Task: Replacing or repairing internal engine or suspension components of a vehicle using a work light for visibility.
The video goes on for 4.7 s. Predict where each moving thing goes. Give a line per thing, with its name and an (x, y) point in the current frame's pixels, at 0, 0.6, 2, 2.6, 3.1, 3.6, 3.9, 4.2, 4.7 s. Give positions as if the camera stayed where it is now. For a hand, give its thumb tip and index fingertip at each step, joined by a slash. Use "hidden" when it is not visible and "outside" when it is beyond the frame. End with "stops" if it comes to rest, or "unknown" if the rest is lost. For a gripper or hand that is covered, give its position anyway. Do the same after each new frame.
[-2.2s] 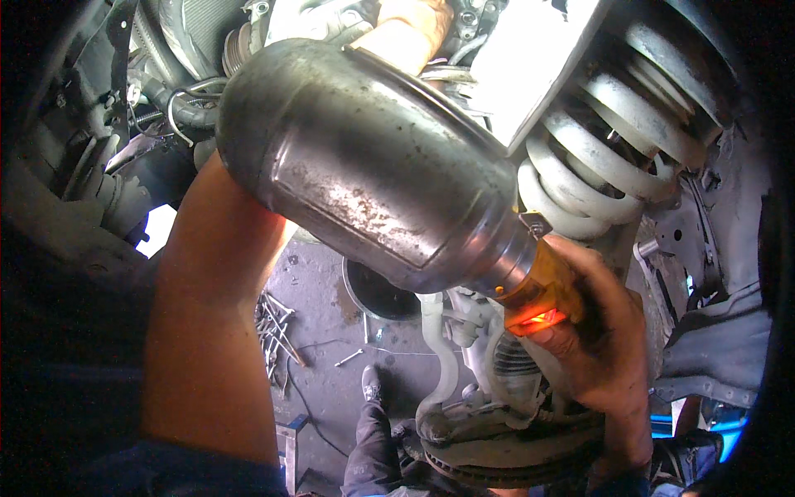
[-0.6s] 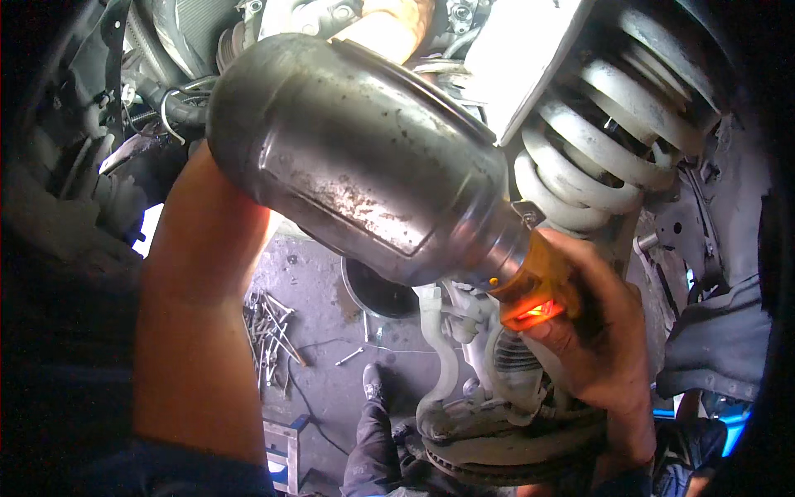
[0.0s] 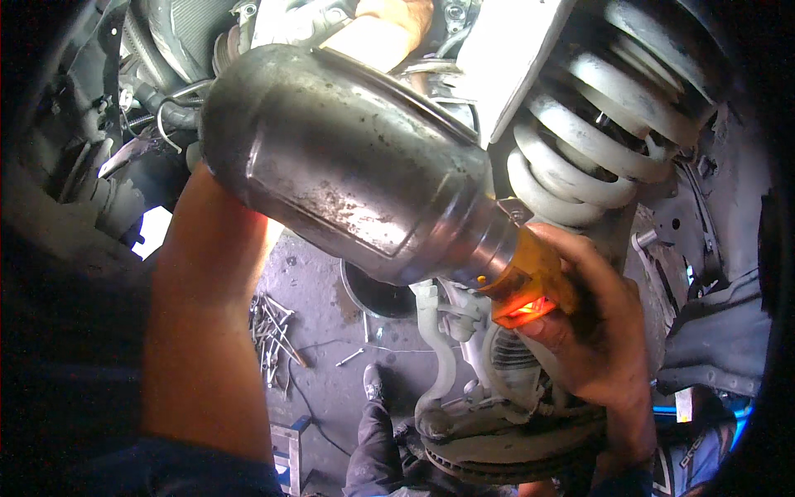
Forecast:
metal work light with orange handle: (388, 186) (387, 189) (396, 186) (392, 189) (389, 186) (379, 205) (403, 202) (401, 200) (415, 181)
left hand: (411, 12)/(402, 6) (424, 5)/outside (420, 7)/(416, 3) (413, 16)/(409, 11) (419, 17)/(415, 12) unknown

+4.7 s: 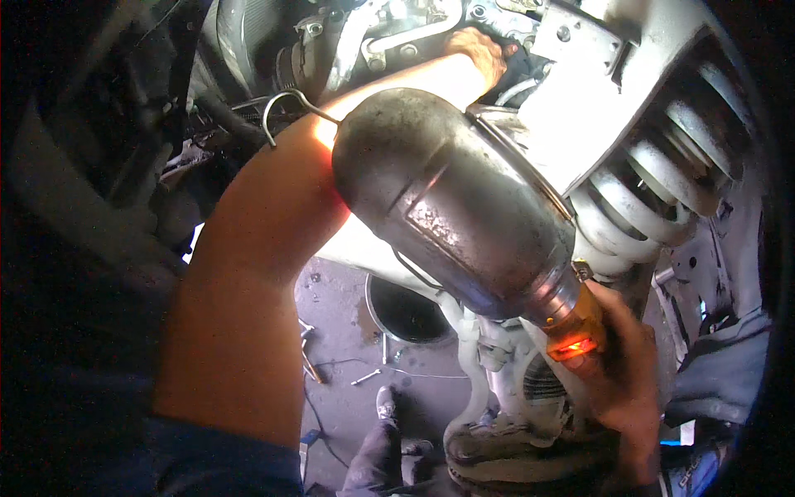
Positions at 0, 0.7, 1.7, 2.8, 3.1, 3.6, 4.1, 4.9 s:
metal work light with orange handle: (476, 224) (475, 225) (463, 238) (465, 239) (462, 241) (458, 241) (466, 241) (472, 236)
left hand: (475, 78)/(500, 55) (483, 76)/(484, 64) (493, 71)/(496, 61) (496, 69)/(496, 64) (494, 69)/(495, 64) (495, 70)/(495, 66) (503, 70)/(505, 61) (486, 89)/(511, 62)

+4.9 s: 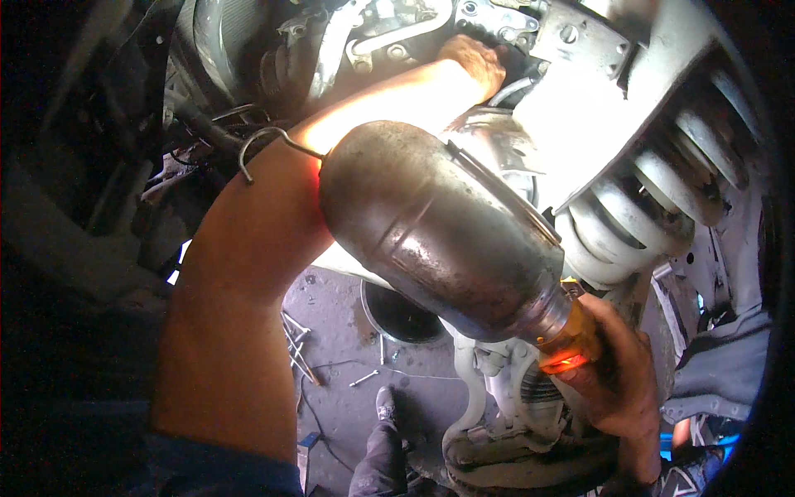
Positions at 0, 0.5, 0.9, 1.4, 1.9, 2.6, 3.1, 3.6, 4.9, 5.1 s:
metal work light with orange handle: (463, 248) (456, 253) (450, 251) (452, 256) (452, 256) (449, 257) (455, 257) (455, 260) (463, 252) (454, 259)
left hand: (477, 92)/(502, 63) (490, 158)/(509, 129) (478, 72)/(490, 41) (482, 73)/(493, 46) (480, 69)/(491, 46) (476, 72)/(487, 56) (474, 82)/(488, 67) (478, 75)/(481, 65) (474, 86)/(500, 64) (482, 81)/(490, 72)

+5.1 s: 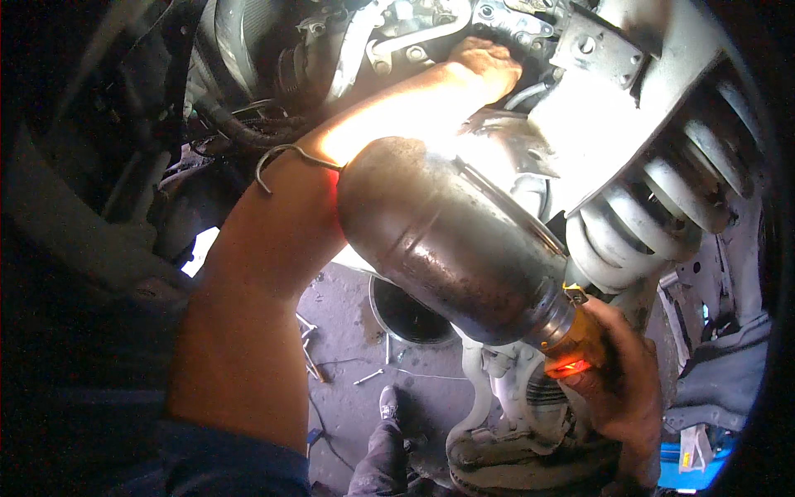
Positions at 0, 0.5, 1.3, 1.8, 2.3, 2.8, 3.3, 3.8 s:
metal work light with orange handle: (473, 257) (481, 248) (484, 244) (475, 255) (482, 247) (469, 259) (474, 266) (483, 250)
left hand: (503, 85)/(510, 76) (511, 87)/(513, 82) (494, 92)/(500, 86) (493, 94)/(498, 85) (492, 93)/(497, 83) (485, 81)/(490, 75) (491, 95)/(490, 96) (496, 85)/(495, 83)

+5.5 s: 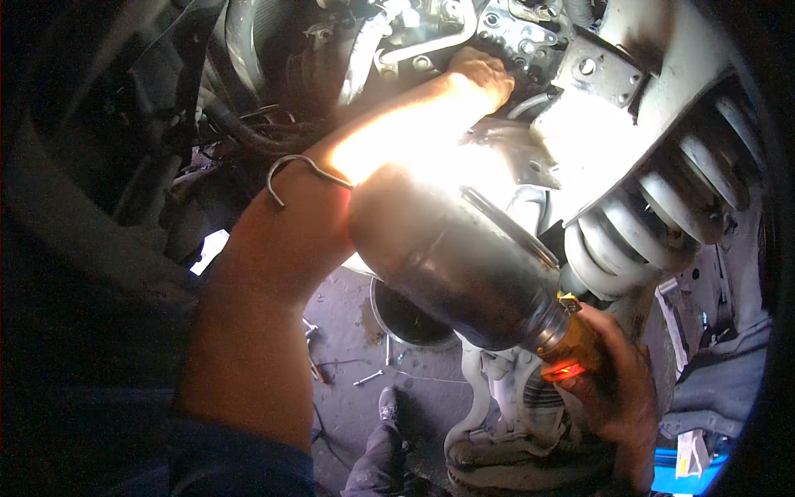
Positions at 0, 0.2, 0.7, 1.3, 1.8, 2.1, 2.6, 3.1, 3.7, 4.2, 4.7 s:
metal work light with orange handle: (473, 270) (478, 266) (475, 270) (502, 262) (476, 266) (488, 265) (479, 267) (477, 270) (488, 266) (481, 264) (476, 277)
left hand: (494, 93)/(499, 84) (491, 93)/(503, 78) (494, 97)/(499, 88) (513, 106)/(514, 102) (487, 108)/(505, 97) (488, 109)/(519, 80) (489, 100)/(498, 82) (495, 86)/(499, 75) unknown
right hand: (549, 382)/(575, 307) (547, 385)/(572, 309) (545, 377)/(577, 309) (561, 376)/(593, 316) (544, 378)/(575, 312) (549, 378)/(579, 316) (549, 378)/(579, 310) stops

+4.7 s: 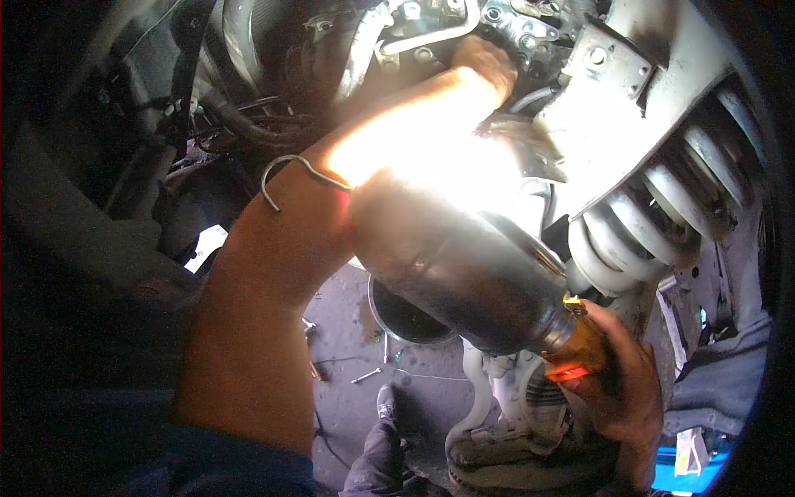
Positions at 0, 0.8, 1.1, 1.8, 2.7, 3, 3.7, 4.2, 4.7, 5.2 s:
metal work light with orange handle: (477, 272) (478, 267) (479, 268) (475, 273) (478, 269) (474, 277) (471, 273) (475, 269) (458, 283) (407, 398)
dark gray rag: hidden hidden hidden hidden hidden (527, 68) (509, 58) (514, 56) (519, 66) (439, 133)
left hand: (497, 92)/(505, 77) (496, 83)/(516, 52) (499, 85)/(519, 56) (479, 85)/(488, 71) (480, 89)/(510, 56) (500, 80)/(502, 70) (475, 78)/(481, 59) (481, 74)/(479, 52) (488, 78)/(483, 64) (389, 267)/(391, 248)
right hand: (552, 382)/(581, 305) (552, 381)/(578, 303) (553, 386)/(578, 305) (549, 384)/(575, 307) (554, 382)/(574, 302) (554, 383)/(576, 306) (550, 389)/(577, 307) (554, 386)/(578, 305) (543, 394)/(566, 309) (540, 416)/(538, 350)

